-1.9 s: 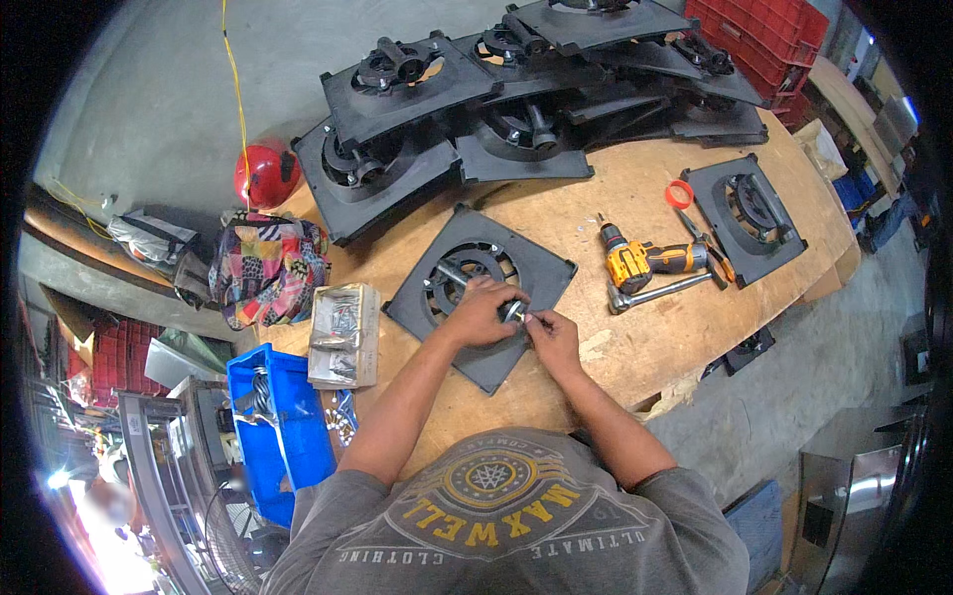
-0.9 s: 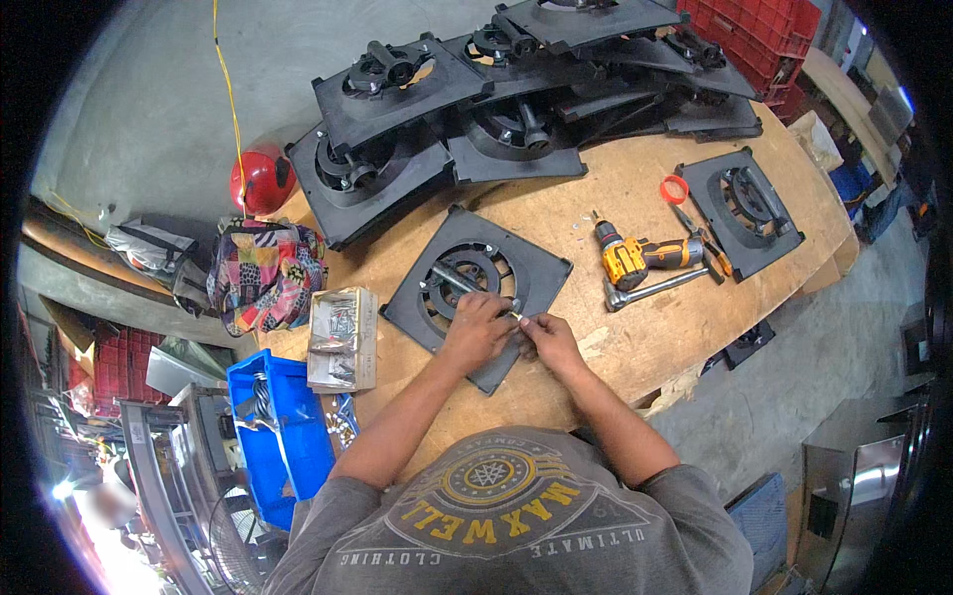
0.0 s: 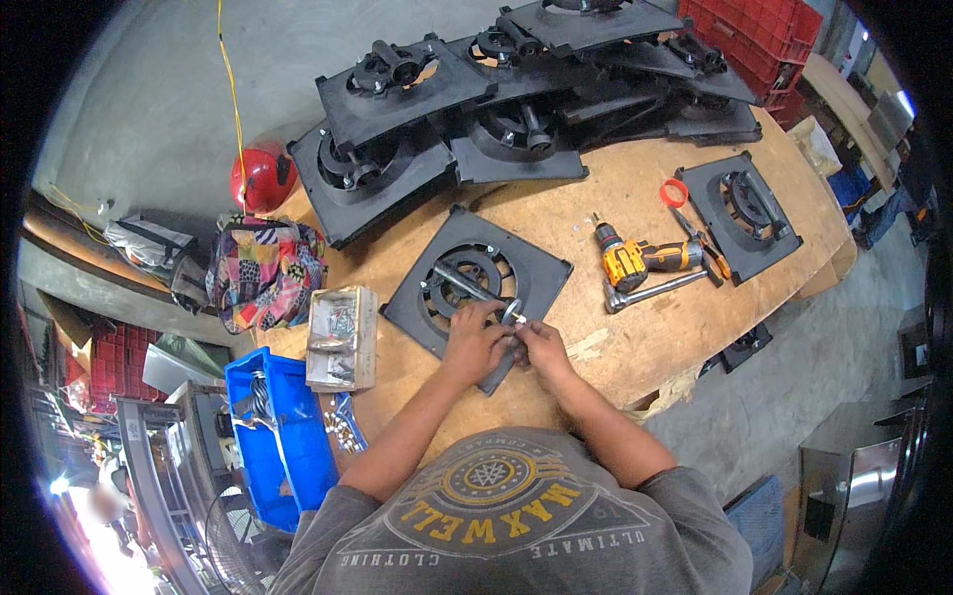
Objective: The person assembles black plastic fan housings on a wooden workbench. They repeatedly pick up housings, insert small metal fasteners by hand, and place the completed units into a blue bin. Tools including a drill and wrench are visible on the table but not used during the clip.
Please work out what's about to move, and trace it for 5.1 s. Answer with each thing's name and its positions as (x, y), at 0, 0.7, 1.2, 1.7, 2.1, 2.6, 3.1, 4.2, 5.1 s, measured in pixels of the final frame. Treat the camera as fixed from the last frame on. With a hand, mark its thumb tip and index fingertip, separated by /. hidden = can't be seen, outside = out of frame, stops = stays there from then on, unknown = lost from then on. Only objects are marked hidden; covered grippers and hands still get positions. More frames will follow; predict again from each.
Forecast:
left hand: (508, 341)/(510, 328) (509, 320)/(520, 312) (512, 322)/(518, 312) (512, 323)/(522, 311) (510, 303)/(515, 291) stops
right hand: (517, 325)/(513, 336) (463, 365)/(464, 375) (531, 344)/(538, 326) (525, 319)/(534, 324) (539, 313)/(537, 321) (518, 319)/(526, 326) (515, 316)/(524, 320) (523, 306)/(521, 321) (515, 321)/(526, 318)

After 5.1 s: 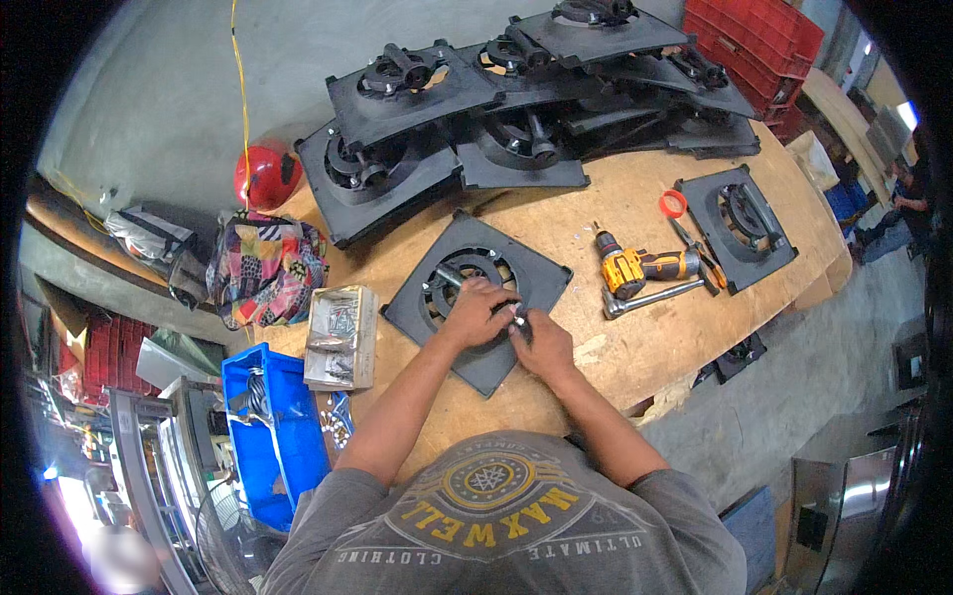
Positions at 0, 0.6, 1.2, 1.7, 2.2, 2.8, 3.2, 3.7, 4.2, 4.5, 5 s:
left hand: (512, 312)/(516, 298) (511, 313)/(514, 299) (511, 311)/(514, 299) (511, 312)/(515, 299) (512, 313)/(515, 299) (512, 311)/(516, 298) (511, 312)/(514, 299) (511, 311)/(514, 298) (511, 311)/(513, 299) (511, 311)/(514, 298) (441, 378)/(437, 370)
right hand: (514, 325)/(526, 323) (517, 315)/(520, 327) (518, 317)/(513, 331) (527, 312)/(519, 329) (524, 316)/(526, 325) (513, 319)/(524, 327) (528, 314)/(522, 329) (513, 320)/(520, 329) (513, 315)/(519, 326) (516, 316)/(512, 332) (466, 297)/(469, 279)

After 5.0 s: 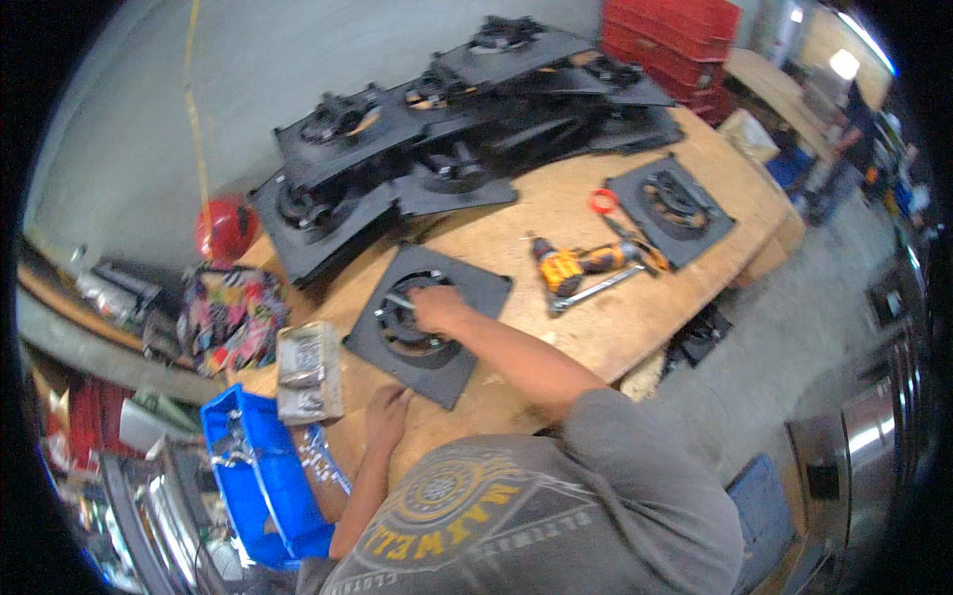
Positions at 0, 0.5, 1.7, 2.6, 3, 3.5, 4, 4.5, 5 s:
black square housing with ring centre: (426, 321) (532, 412) (690, 377) (663, 361) (665, 357) (670, 349) (674, 359) (674, 359) hidden
left hand: (406, 398)/(402, 391) (411, 476)/(409, 468) (722, 293)/(726, 282) (719, 297)/(718, 289) (719, 293)/(718, 285) (719, 292)/(719, 284) (727, 294)/(730, 285) (523, 387)/(520, 367) (336, 219)/(323, 204)
right hand: (419, 318)/(420, 302) (545, 420)/(535, 395) (688, 384)/(684, 376) (666, 368)/(662, 356) (666, 359)/(660, 353) (667, 365)/(668, 352) (690, 397)/(691, 391) (721, 416)/(719, 414) (548, 317)/(546, 297)

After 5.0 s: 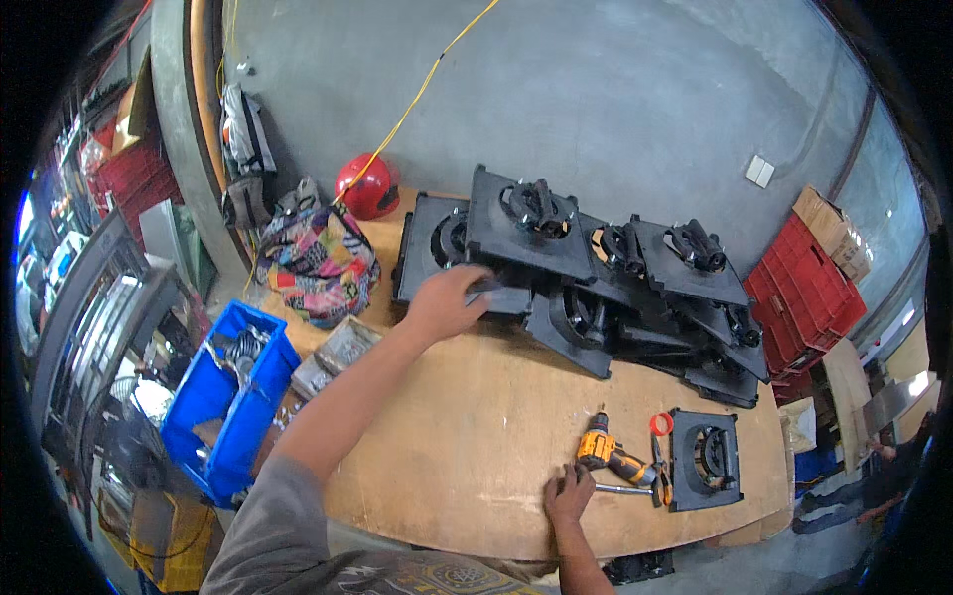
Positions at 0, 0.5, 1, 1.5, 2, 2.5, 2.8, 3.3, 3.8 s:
black square housing with ring centre: (530, 223) (528, 226) (480, 280) (473, 457) (464, 435) (407, 434) (314, 423) stops
left hand: (487, 298)/(484, 274) (546, 206)/(534, 178) (462, 268)/(457, 204) (483, 455)/(483, 413) (380, 371)/(375, 346) (248, 433)/(250, 430) (253, 436)/(255, 433) (266, 427)/(262, 424) (242, 410)/(241, 410)
right hand: (556, 479)/(568, 465) (552, 485)/(559, 477) (554, 486)/(562, 478) (579, 476)/(584, 467) (487, 479)/(489, 468) (429, 424)/(436, 411) (351, 450)/(352, 436) (306, 436)/(311, 424) (315, 444)/(314, 438)

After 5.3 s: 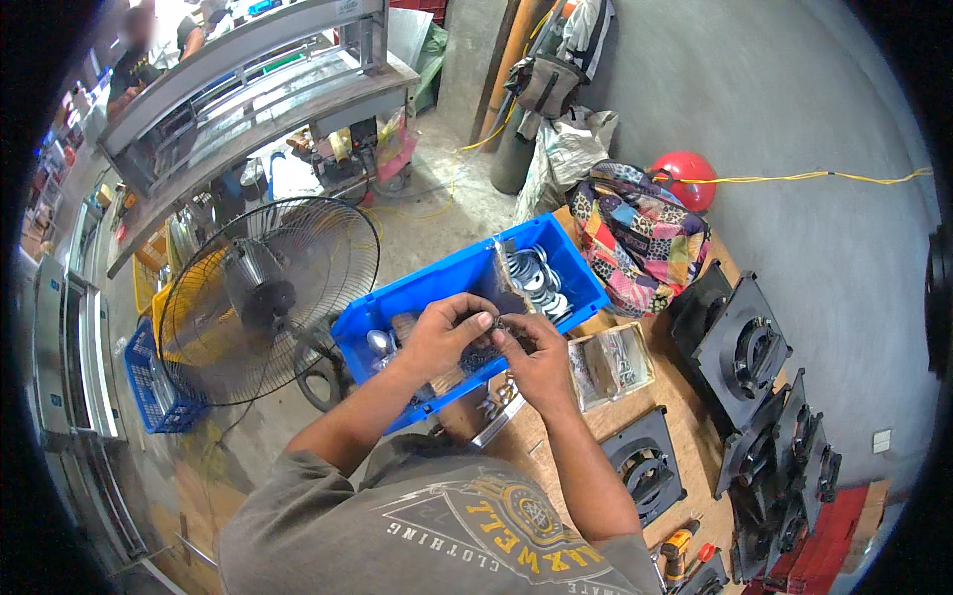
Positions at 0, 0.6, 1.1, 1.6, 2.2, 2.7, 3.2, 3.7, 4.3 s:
small metal threaded fitting: (499, 327) (498, 335) (495, 339) (508, 341) (516, 346) (500, 333) (530, 376) (572, 469) (609, 511)
left hand: (489, 316)/(494, 315) (491, 323)/(498, 319) (489, 319)/(496, 321) (500, 325)/(507, 325) (497, 324)/(512, 334) (481, 323)/(484, 340) (518, 384)/(527, 367) (541, 307)/(541, 291) (506, 293)/(521, 280)
right hand: (495, 333)/(503, 320) (495, 345)/(501, 331) (494, 348)/(501, 333) (504, 351)/(512, 337) (513, 349)/(519, 335) (499, 337)/(505, 318) (527, 385)/(529, 360) (561, 469)/(564, 463) (605, 509)/(610, 508)

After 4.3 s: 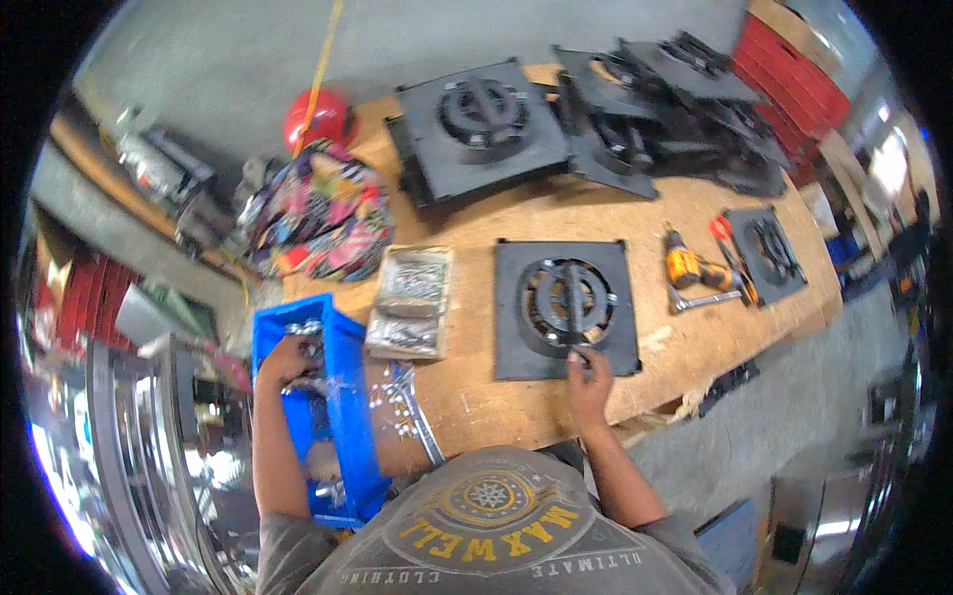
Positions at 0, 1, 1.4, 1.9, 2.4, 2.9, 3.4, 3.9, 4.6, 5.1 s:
small metal threaded fitting: (578, 354) (647, 318) (637, 356) (619, 335) stops
round silver metal disc: hidden (611, 337) (613, 345) (601, 328) (612, 321) (601, 320) (608, 319) stops
left hand: (319, 369)/(317, 347) (604, 339)/(599, 319) (609, 350)/(600, 345) (590, 328)/(599, 330) (614, 314)/(609, 324) (602, 306)/(598, 321) (605, 310)/(603, 321) stops
right hand: (571, 358)/(577, 350) (639, 317)/(637, 311) (630, 357)/(626, 346) (618, 334)/(615, 332) (617, 339)/(617, 327) (614, 336)/(617, 327) (614, 335)/(614, 329) (612, 341)/(612, 335) (620, 334)/(616, 344) (621, 331)/(619, 335)

